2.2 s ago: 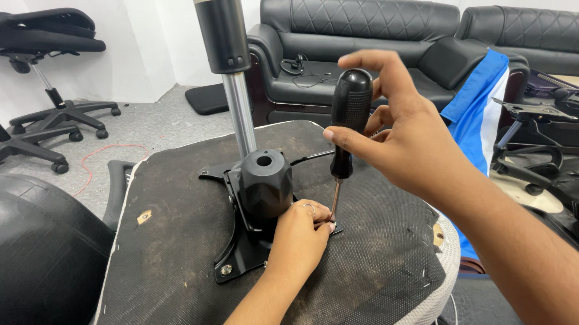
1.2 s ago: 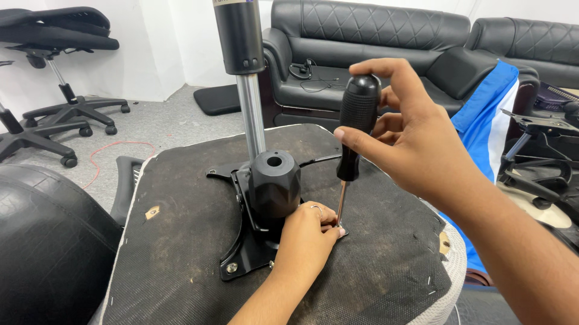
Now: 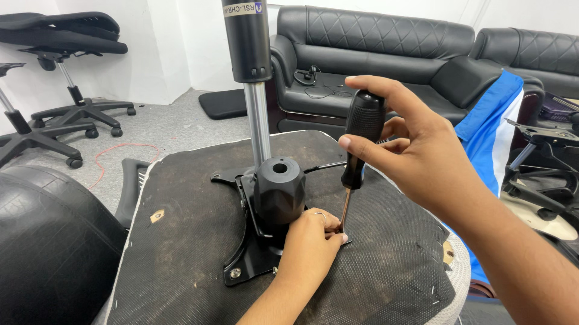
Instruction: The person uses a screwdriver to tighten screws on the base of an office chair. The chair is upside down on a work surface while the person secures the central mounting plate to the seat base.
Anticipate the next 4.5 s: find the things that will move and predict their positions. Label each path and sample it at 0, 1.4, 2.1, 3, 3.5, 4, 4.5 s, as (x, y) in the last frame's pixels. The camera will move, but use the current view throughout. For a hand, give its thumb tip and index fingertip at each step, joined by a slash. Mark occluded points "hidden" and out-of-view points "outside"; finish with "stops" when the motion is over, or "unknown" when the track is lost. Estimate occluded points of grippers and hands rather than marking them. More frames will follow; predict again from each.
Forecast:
left hand: (345, 237)/(340, 228) (343, 234)/(340, 228) (343, 237)/(341, 229) (340, 236)/(342, 232) (340, 234)/(338, 230) (329, 231)/(340, 226) (340, 237)/(335, 233)
right hand: (346, 147)/(350, 88) (338, 150)/(352, 89) (350, 143)/(367, 81) (343, 153)/(363, 85) (346, 145)/(370, 78) (359, 144)/(370, 79) (362, 147)/(371, 79)

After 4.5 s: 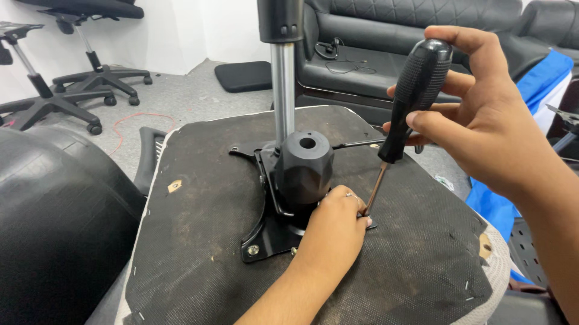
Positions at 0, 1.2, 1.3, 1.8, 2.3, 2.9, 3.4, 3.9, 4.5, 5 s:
black-handled screwdriver: (410, 104) (401, 107) (405, 107) (407, 106) (399, 104) (402, 102) (405, 105) (405, 103) (400, 106) (392, 107)
right hand: (411, 120)/(431, 39) (399, 126)/(415, 40) (395, 124)/(417, 37) (402, 121)/(431, 32) (395, 123)/(419, 39) (398, 123)/(419, 34) (384, 123)/(426, 41) (410, 111)/(414, 30) (401, 112)/(409, 42) (392, 113)/(398, 42)

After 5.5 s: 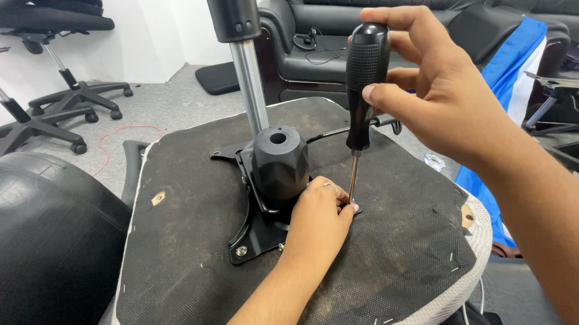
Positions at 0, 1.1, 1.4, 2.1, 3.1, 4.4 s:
right hand: (370, 97)/(369, 21) (352, 107)/(377, 29) (340, 112)/(355, 32) (344, 115)/(351, 25) (361, 113)/(355, 18) (349, 119)/(349, 30)

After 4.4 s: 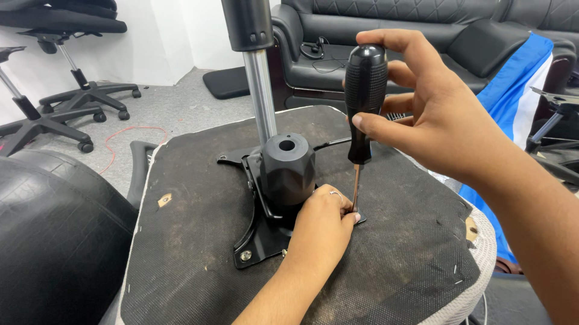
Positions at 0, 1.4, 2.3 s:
black-handled screwdriver: (364, 107) (351, 101) (362, 101)
left hand: (358, 215)/(351, 214) (350, 219)/(339, 214) (350, 211)/(345, 211)
right hand: (356, 128)/(359, 41) (351, 121)/(337, 47) (347, 119)/(351, 37)

